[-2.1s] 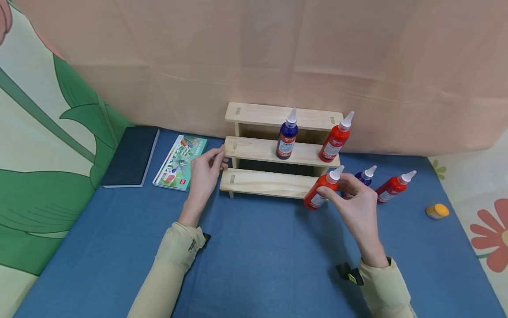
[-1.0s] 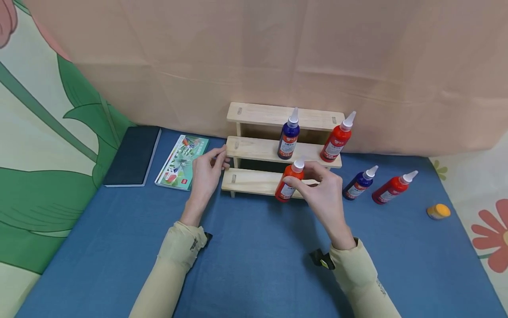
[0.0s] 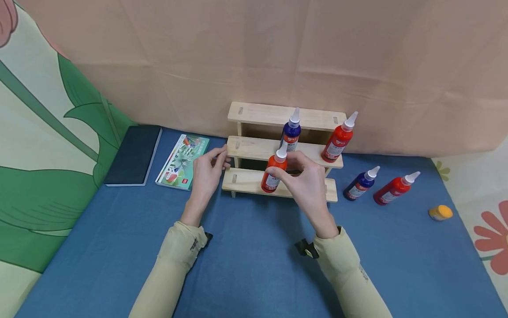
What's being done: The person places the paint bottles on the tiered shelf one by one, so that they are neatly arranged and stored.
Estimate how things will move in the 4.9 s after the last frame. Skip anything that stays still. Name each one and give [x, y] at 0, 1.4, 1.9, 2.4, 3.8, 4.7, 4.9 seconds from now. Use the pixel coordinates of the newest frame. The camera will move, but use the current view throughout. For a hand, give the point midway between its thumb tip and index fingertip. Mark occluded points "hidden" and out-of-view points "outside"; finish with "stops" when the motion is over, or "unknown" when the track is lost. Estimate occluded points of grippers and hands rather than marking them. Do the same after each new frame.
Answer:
orange-red paint bottle: [274, 171] [260, 155] [253, 147] [249, 139] [240, 132] stops
right hand: [270, 162] [256, 146] [246, 137] [241, 129] [233, 123] [252, 144] [261, 148]

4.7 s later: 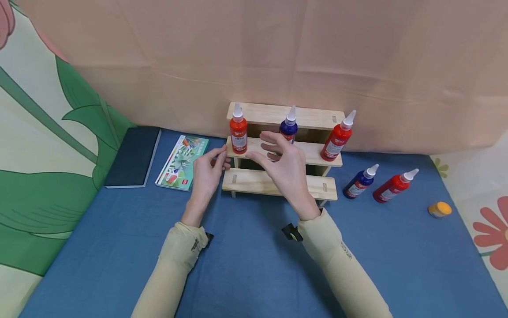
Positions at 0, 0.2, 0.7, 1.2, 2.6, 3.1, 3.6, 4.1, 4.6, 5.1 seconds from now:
right hand: [251, 144] [260, 148] [285, 154] [312, 160] [364, 170] [373, 168] [370, 170] [364, 172] stops

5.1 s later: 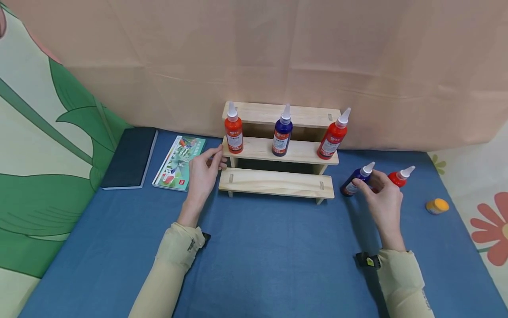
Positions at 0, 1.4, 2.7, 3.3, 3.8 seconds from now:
blue paint bottle: [356, 180] [359, 179] [338, 174] [331, 176] [331, 176]
right hand: [359, 173] [360, 171] [339, 167] [331, 168] [335, 168]

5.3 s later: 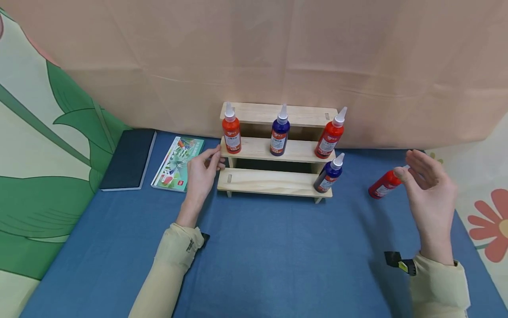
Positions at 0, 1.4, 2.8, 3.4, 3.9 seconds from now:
right hand: [401, 158] [408, 172] [390, 176] [394, 179] [395, 180]

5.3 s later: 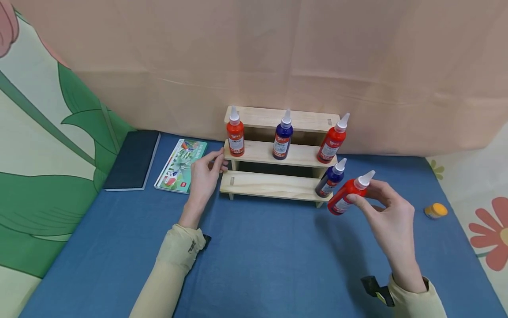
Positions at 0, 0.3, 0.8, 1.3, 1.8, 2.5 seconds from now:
red paint bottle: [348, 195] [337, 192] [313, 185] [288, 178] [280, 174] [280, 174]
right hand: [352, 187] [341, 184] [313, 178] [286, 172] [277, 169] [280, 168]

